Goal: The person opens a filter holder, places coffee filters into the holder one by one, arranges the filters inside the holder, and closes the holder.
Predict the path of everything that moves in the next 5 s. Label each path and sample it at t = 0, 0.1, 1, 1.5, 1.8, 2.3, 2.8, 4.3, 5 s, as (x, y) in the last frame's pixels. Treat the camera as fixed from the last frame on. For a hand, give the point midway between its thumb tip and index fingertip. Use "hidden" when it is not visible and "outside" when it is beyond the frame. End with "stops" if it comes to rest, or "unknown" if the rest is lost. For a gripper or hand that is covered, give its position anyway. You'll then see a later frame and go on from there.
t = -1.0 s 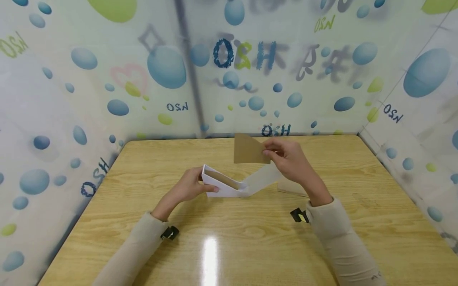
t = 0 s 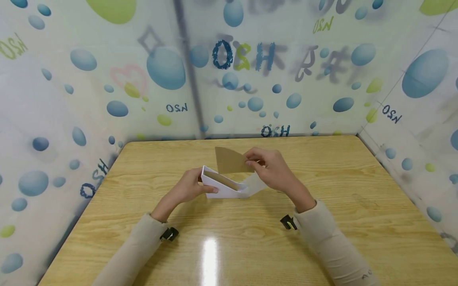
brown paper coffee filter: (230, 161) (228, 162) (220, 167) (217, 171) (217, 173) (216, 173) stops
right hand: (240, 162) (239, 163) (230, 168) (226, 172) (224, 175) (222, 179) (221, 181) (218, 188) (217, 189)

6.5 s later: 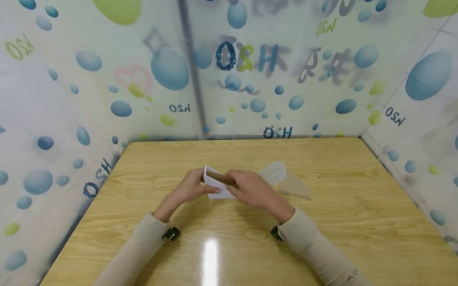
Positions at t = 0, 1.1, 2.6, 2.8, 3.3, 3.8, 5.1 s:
right hand: (221, 184) (236, 165) (283, 144) (283, 151) (285, 160) (291, 170) (293, 180)

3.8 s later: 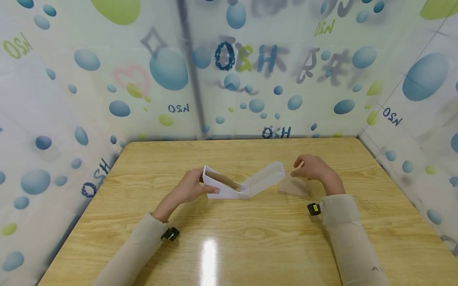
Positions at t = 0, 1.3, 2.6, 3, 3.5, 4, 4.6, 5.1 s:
brown paper coffee filter: (293, 187) (289, 185) (291, 182) (292, 177) (292, 171) (292, 165) (290, 154) (288, 151)
right hand: (289, 170) (292, 180) (289, 173) (291, 169) (291, 164) (291, 158) (293, 147) (293, 144)

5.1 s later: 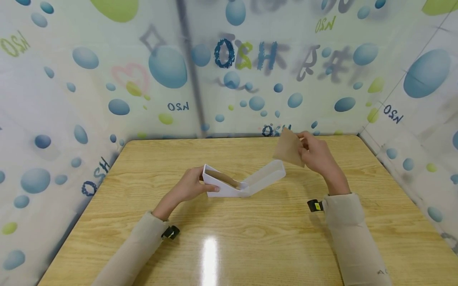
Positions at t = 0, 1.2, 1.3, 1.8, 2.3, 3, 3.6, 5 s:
brown paper coffee filter: (288, 149) (277, 143) (276, 143) (273, 142) (265, 144) (260, 147) (251, 150) (226, 165)
right hand: (294, 142) (284, 141) (283, 141) (280, 141) (272, 142) (266, 145) (258, 149) (233, 164)

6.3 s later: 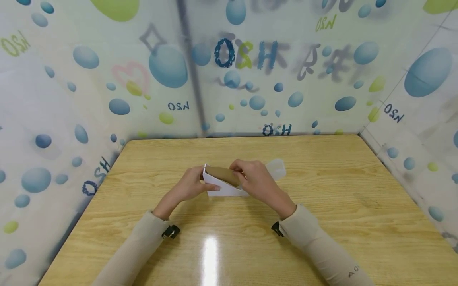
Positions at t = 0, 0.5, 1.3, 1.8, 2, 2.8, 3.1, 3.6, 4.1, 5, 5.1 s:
right hand: (227, 172) (226, 174) (225, 176) (225, 177) (226, 175) (224, 178) (223, 180) (223, 181) (222, 184) stops

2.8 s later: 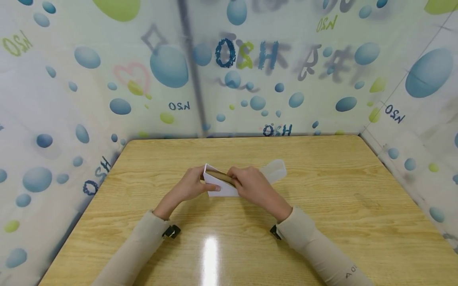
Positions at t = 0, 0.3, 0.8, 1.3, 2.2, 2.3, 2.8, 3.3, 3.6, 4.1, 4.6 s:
right hand: (224, 178) (224, 180) (223, 181) (223, 184) (221, 186) (221, 186) (227, 176) (235, 168) (241, 162) (252, 157) (261, 151)

